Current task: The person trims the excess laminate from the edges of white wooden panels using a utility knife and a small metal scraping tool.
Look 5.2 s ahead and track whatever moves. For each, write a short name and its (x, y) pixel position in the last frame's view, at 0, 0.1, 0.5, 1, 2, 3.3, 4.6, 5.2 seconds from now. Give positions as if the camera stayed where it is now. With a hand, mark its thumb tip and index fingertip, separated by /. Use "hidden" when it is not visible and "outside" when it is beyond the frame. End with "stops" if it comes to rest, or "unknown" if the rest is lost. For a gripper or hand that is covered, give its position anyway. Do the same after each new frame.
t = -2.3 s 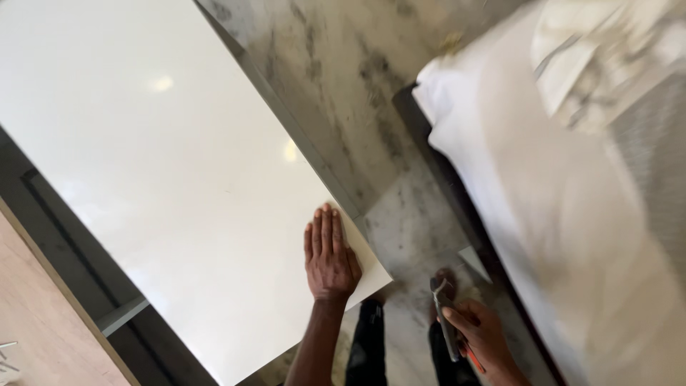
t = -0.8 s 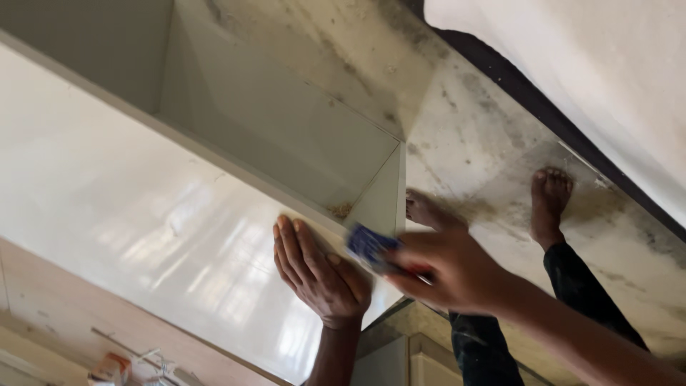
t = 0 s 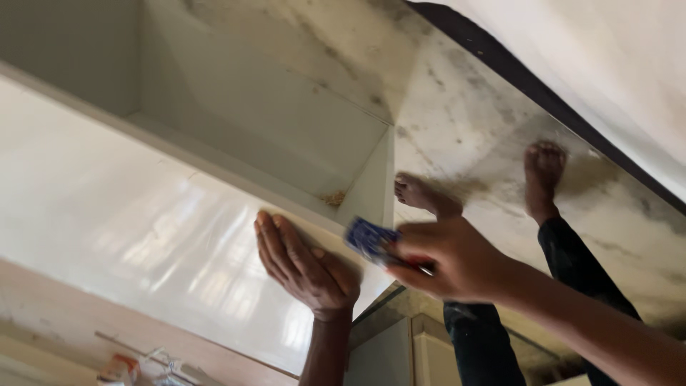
blue and red hand plane: (384, 250) (420, 261) (406, 257) (524, 209) (428, 229) (377, 193) (517, 223) (420, 206)
left hand: (313, 249)/(276, 214) (314, 244)/(277, 211) (314, 241)/(275, 208) (349, 240)/(354, 214) (322, 202)/(288, 169) (334, 202)/(296, 167) (334, 205)/(319, 190) (321, 198)/(287, 167)
right hand: (408, 280)/(422, 269) (411, 286)/(426, 277) (402, 278)/(426, 272) (523, 215)/(520, 218) (430, 255)/(454, 242) (381, 215)/(394, 205) (518, 243)/(519, 235) (421, 232)/(447, 223)

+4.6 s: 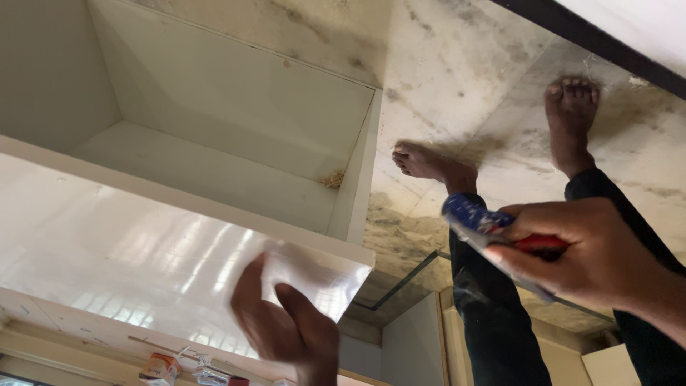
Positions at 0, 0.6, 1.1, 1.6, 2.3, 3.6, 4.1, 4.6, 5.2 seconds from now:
blue and red hand plane: (496, 236) (370, 264) (352, 251) (331, 256) (378, 191) (384, 268) (385, 282) (132, 186) (67, 168)
left hand: (278, 280)/(262, 261) (264, 272)/(221, 245) (269, 271)/(234, 246) (276, 277)/(245, 251) (347, 281)/(352, 261) (167, 231)/(59, 204) (129, 258)/(47, 243) (122, 250)/(42, 229) (116, 251)/(45, 230)
right hand: (497, 261)/(500, 248) (373, 296)/(401, 282) (349, 273)/(374, 260) (327, 283)/(347, 265) (374, 208)/(384, 193) (379, 284)/(400, 278) (383, 292)/(384, 275) (132, 203)/(172, 193) (70, 180)/(107, 171)

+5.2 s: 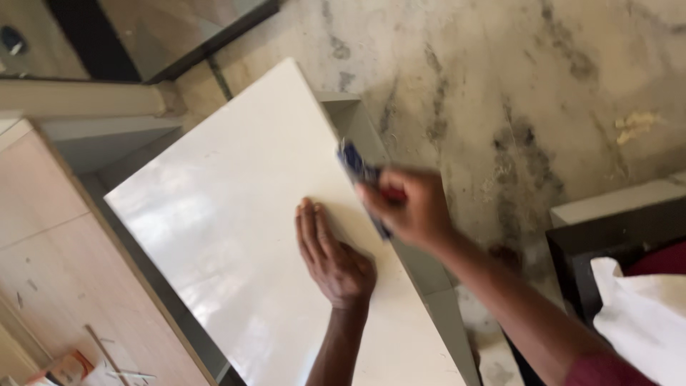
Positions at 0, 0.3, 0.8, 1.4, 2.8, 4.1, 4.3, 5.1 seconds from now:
blue and red hand plane: (364, 184) (378, 203) (350, 146) (358, 173) (564, 265) (371, 218) (329, 159) (337, 169)
left hand: (330, 240)/(314, 204) (339, 235)/(323, 206) (346, 267)/(327, 232) (348, 272)/(332, 241) (366, 274)/(384, 247) (258, 132)/(272, 126) (253, 133)/(263, 123) (253, 131)/(260, 123)
right hand: (363, 191)/(379, 197) (380, 212)/(399, 227) (352, 163)/(373, 175) (359, 191)/(374, 201) (563, 269)/(560, 278) (371, 233)/(383, 233) (337, 174)/(357, 190) (351, 183)/(370, 196)

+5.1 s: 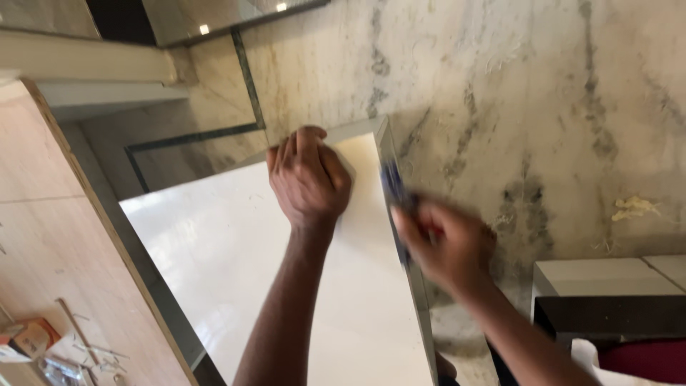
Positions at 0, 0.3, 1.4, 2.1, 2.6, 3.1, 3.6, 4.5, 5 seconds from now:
blue and red hand plane: (399, 209) (400, 214) (513, 251) outside outside outside outside hidden hidden
flat slotted metal scraper blade: hidden hidden hidden outside outside outside (613, 84) (407, 152) (402, 148)
left hand: (314, 146)/(322, 136) (315, 153)/(324, 142) (318, 160)/(316, 145) (340, 177)/(321, 150) (348, 172)/(327, 146) (327, 166)/(319, 153) (339, 164)/(338, 155) (397, 149)/(418, 152) (392, 146)/(416, 155)
right hand: (401, 219)/(415, 235) (397, 221)/(412, 238) (525, 242)/(537, 261) outside outside outside (685, 74)/(612, 72) (421, 177)/(389, 129) (421, 172)/(388, 131)

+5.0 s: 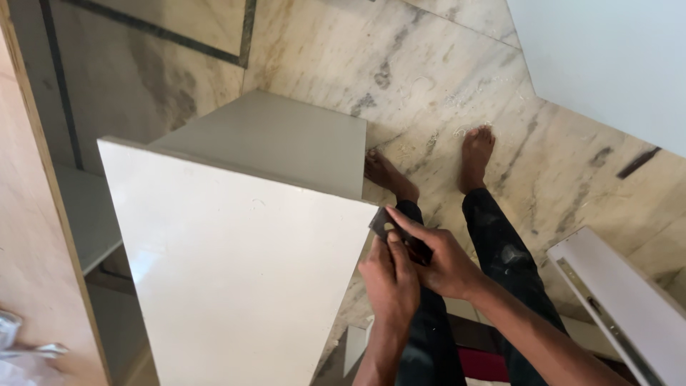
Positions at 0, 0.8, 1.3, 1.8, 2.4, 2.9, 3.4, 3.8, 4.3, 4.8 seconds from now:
flat slotted metal scraper blade: (397, 234) (386, 229) (387, 226) (388, 227) (386, 220) (437, 229) (434, 226) (432, 227) (433, 229) (385, 238)
left hand: (393, 232)/(404, 244) (385, 229)/(396, 246) (389, 231)/(395, 247) (386, 231)/(393, 249) (383, 222)/(399, 235) (352, 203)/(355, 203) (352, 209)/(358, 205) (348, 204)/(359, 201) (348, 207)/(358, 200) (371, 235)/(384, 266)
right hand: (398, 256)/(389, 205) (402, 254)/(382, 206) (407, 256)/(386, 207) (410, 258)/(384, 208) (395, 244)/(382, 201) (433, 252)/(425, 208) (430, 252)/(423, 205) (430, 253)/(423, 208) (428, 254)/(421, 207) (380, 265)/(382, 207)

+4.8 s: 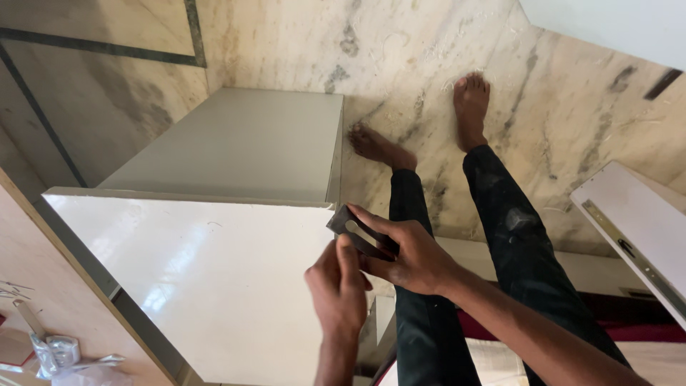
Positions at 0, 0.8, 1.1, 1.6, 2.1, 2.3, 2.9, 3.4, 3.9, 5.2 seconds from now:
left hand: (342, 235)/(364, 262) (349, 230)/(371, 262) stops

